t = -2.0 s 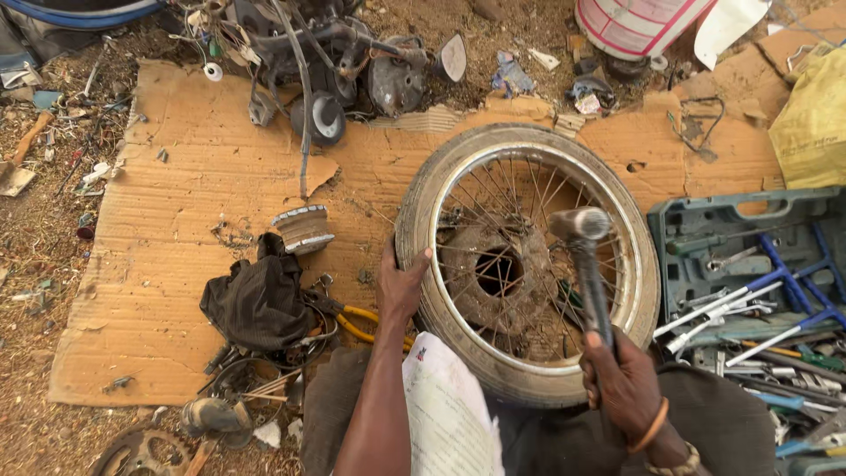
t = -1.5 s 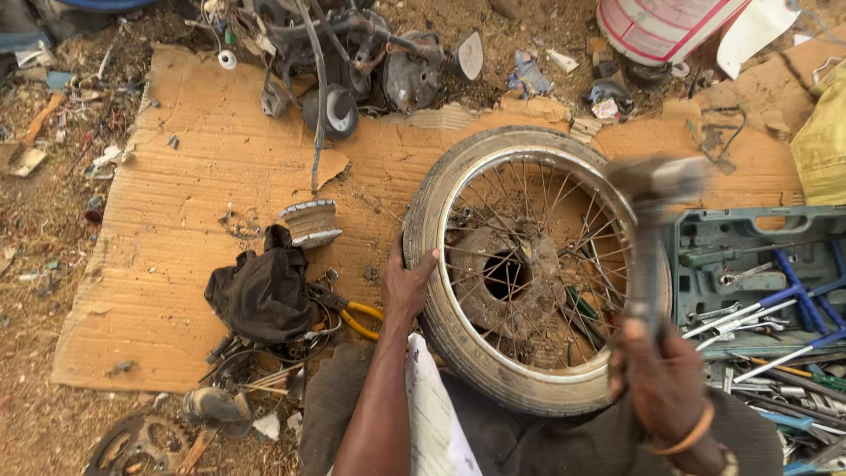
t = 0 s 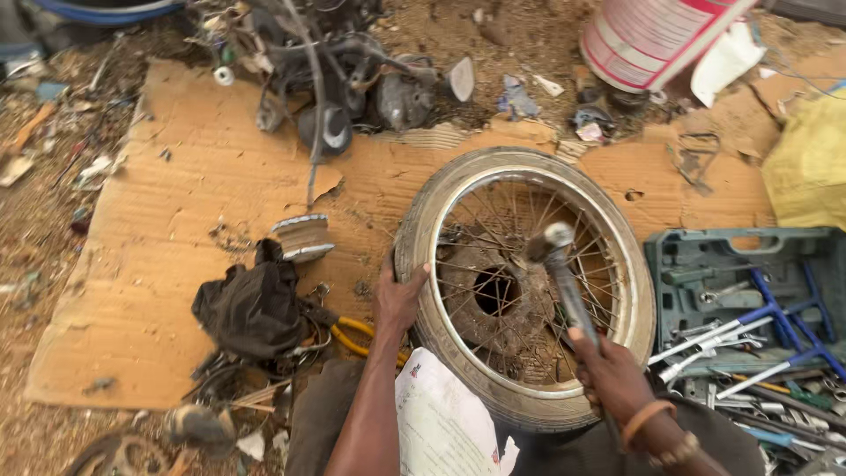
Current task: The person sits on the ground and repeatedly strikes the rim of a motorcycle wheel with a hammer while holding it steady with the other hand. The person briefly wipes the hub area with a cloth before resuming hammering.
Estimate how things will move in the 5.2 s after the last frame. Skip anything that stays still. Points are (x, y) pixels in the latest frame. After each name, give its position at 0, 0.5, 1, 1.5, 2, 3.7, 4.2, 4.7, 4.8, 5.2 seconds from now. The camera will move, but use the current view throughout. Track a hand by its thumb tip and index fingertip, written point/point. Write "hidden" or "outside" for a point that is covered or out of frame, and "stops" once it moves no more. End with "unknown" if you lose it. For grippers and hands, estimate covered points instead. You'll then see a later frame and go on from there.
steel hammer: (568, 291) (573, 286) (570, 294) (554, 290) (550, 292) hidden hidden (568, 421) (575, 424) (578, 434)
spoked motorcycle wheel with tire: (524, 288) (524, 289) (524, 290) (524, 288) (523, 287) (502, 288) (504, 289) (517, 299) stops
left hand: (430, 265)/(394, 244) (430, 265)/(395, 243) (432, 265)/(395, 242) (430, 268)/(392, 246) (428, 266)/(390, 246) (405, 262)/(384, 251) (404, 265)/(381, 253) (412, 266)/(392, 250) (419, 270)/(395, 252) (429, 275)/(399, 252)

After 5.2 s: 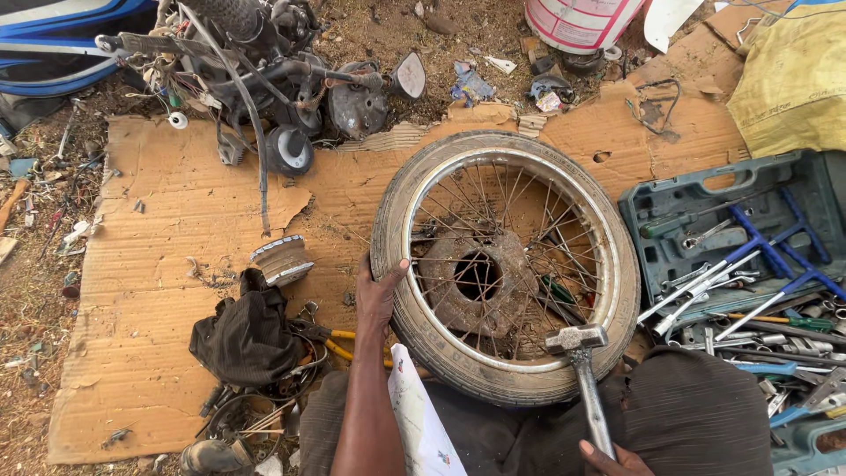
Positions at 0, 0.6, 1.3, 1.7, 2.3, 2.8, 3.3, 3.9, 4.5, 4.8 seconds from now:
steel hammer: (591, 394) (598, 401) (603, 295) (618, 359) (548, 253) (604, 228) (659, 198) (624, 198) (624, 197) (518, 245)
left hand: (408, 264)/(380, 249) (415, 280)/(376, 254) (409, 265)/(384, 240) (434, 299)/(390, 254) (409, 281)/(375, 263) (411, 277)/(379, 260) (408, 279)/(371, 262) (407, 274)/(375, 262) (411, 274)/(375, 263) (412, 268)/(376, 255)
right hand: (584, 436)/(585, 441) (587, 441)/(589, 450) (603, 352)/(603, 369) (618, 408)/(616, 418) (540, 291)/(545, 308) (578, 273)/(576, 284) (620, 262)/(622, 268) (579, 259)/(587, 262) (589, 257)/(593, 262) (542, 288)/(559, 311)

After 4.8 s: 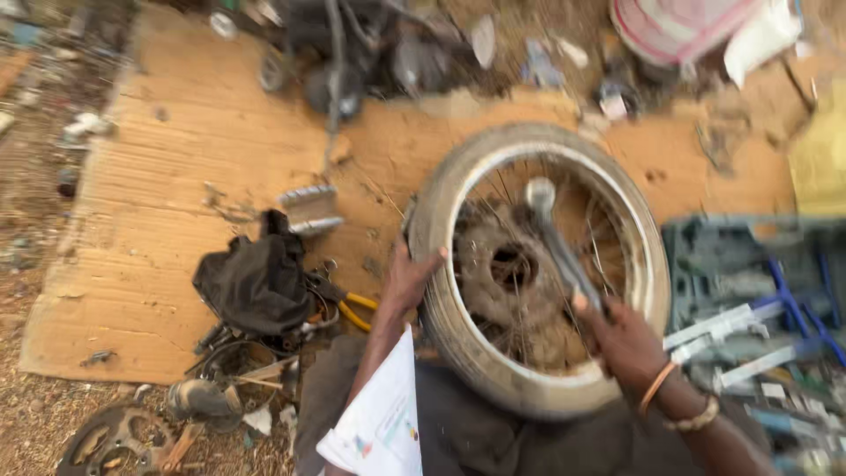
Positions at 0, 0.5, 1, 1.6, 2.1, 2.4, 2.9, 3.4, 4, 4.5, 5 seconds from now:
steel hammer: (563, 254) (572, 260) (579, 257) (582, 259) (628, 363) (581, 417) (591, 414) (587, 409) (588, 417) (588, 420) (677, 321)
spoked motorcycle wheel with tire: (538, 271) (537, 272) (539, 269) (536, 272) (531, 276) (520, 278) (540, 276) (536, 274) (585, 299) (540, 293) (542, 285)
left hand: (445, 252)/(405, 228) (447, 251)/(399, 225) (448, 253)/(399, 230) (445, 252)/(394, 230) (436, 251)/(418, 233) (426, 252)/(402, 234) (441, 263)/(423, 232) (430, 249)/(415, 230) (502, 299)/(460, 235) (428, 305)/(384, 268) (442, 282)/(388, 261)
right hand: (579, 304)/(589, 330) (575, 305)/(585, 332) (584, 291)/(589, 320) (584, 286)/(593, 298) (635, 412)/(623, 426) (579, 436)/(572, 449) (567, 452)/(569, 464) (570, 450)/(567, 449) (555, 465)/(564, 463) (562, 472)/(564, 468) (656, 380)/(637, 376)

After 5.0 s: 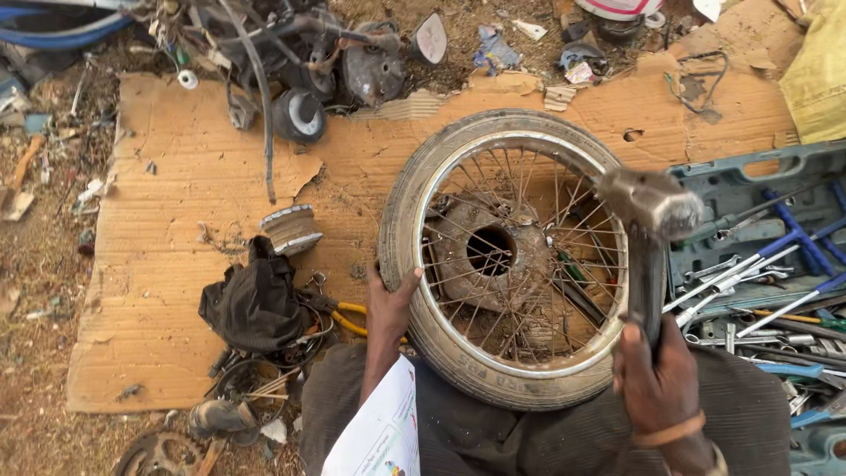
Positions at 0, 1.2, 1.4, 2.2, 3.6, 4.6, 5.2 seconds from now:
steel hammer: (646, 271) (664, 209) (546, 260) (611, 224) (615, 273) (513, 342) (513, 342)
small dark metal hub fragment: hidden hidden hidden hidden hidden (537, 220) (556, 267)
left hand: (418, 272)/(371, 261) (424, 269)/(389, 256) (426, 266)/(397, 251) (421, 267)/(387, 255) (422, 265)/(382, 255) stops
right hand: (630, 333)/(618, 332) (635, 259)/(627, 274) (562, 296)/(571, 307) (632, 280)/(618, 304) (630, 324)/(613, 356) (539, 234)/(536, 216) (554, 260)/(549, 258)

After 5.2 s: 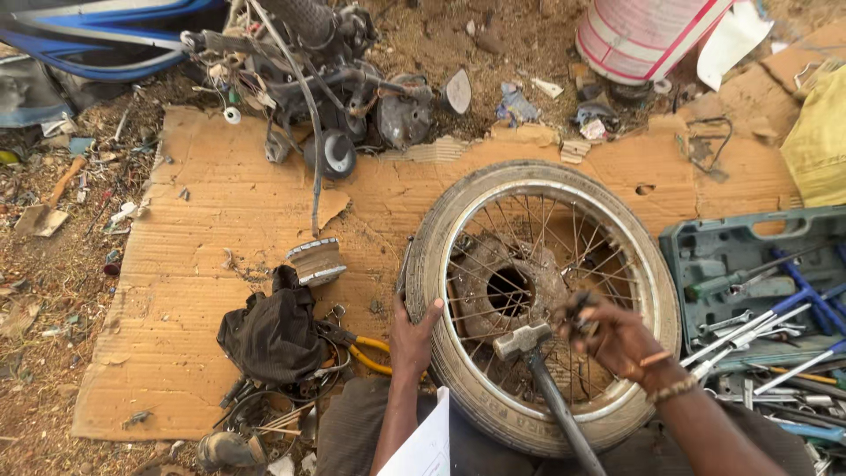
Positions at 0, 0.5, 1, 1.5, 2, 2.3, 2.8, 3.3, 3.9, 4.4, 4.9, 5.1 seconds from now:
steel hammer: (549, 393) (549, 393) (549, 393) (570, 419) (566, 436) (567, 434) (560, 425) (720, 335) (773, 328) stops
spoked motorcycle wheel with tire: (542, 307) (544, 304) (544, 298) (539, 306) (540, 303) (541, 303) (541, 300) (533, 302) (536, 301) (543, 302) (595, 279) (592, 246)
small dark metal hub fragment: (578, 313) outside hidden hidden hidden hidden hidden hidden hidden hidden hidden hidden
left hand: (442, 304)/(396, 294) (444, 300)/(399, 292) (442, 294)/(406, 282) (442, 309)/(387, 301) (445, 307)/(408, 292) (454, 319)/(408, 295) (440, 312)/(423, 302) (431, 313)/(397, 298) (430, 310)/(397, 300) (428, 309)/(384, 304) (409, 305)/(387, 310) (415, 307)/(397, 313)
right hand: (576, 307)/(570, 305) (660, 38)/(657, 18) (561, 365)/(560, 344) (558, 432)/(573, 403) (555, 465)/(562, 435) (560, 466)/(569, 441) (551, 465)/(567, 451) (707, 374)/(719, 363) (639, 324)/(684, 330) (649, 331)/(692, 317) (768, 306)/(799, 285) (757, 257)/(793, 227)

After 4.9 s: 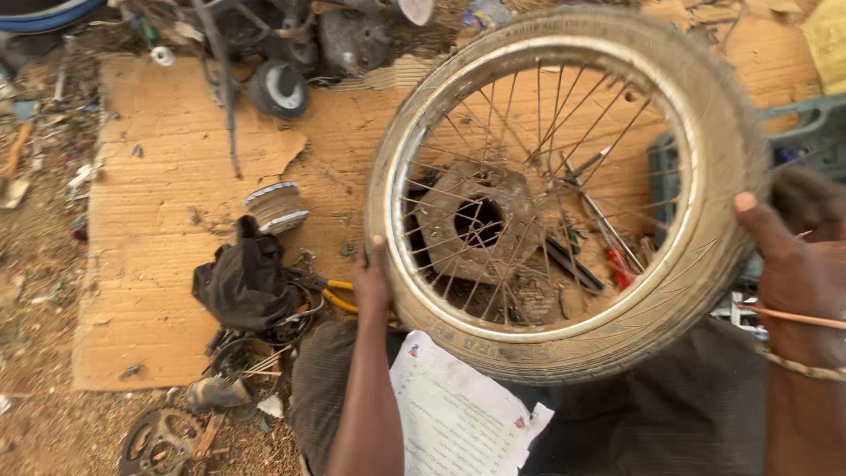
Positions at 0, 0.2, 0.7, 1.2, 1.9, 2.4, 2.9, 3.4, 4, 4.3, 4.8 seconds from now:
steel hammer: (759, 231) (759, 231) (759, 231) (759, 231) (748, 208) (703, 209) (609, 212) (610, 212) (592, 224) (586, 224) (591, 255)
spoked motorcycle wheel with tire: (562, 194) (554, 158) (529, 209) (501, 212) (496, 211) (495, 213) (490, 211) (494, 211) (488, 215) (497, 213) (496, 215)
left hand: (379, 240)/(362, 249) (387, 243)/(375, 251) (381, 241)/(352, 250) (383, 238)/(342, 242) (387, 233)/(349, 233) (388, 233)/(348, 230) (390, 231)/(348, 231) (390, 231)/(349, 229) (391, 231)/(368, 231) (388, 235)/(352, 233) (391, 232)/(348, 229)
right hand: (741, 203)/(779, 176) (718, 143)/(764, 102) (682, 209)/(717, 171) (636, 251)/(661, 232) (746, 243)/(784, 248) (707, 261)/(684, 276) (608, 277)/(611, 288) (603, 266)/(607, 280) (587, 271)/(607, 274) (595, 278)/(596, 296) (609, 299)/(603, 321)

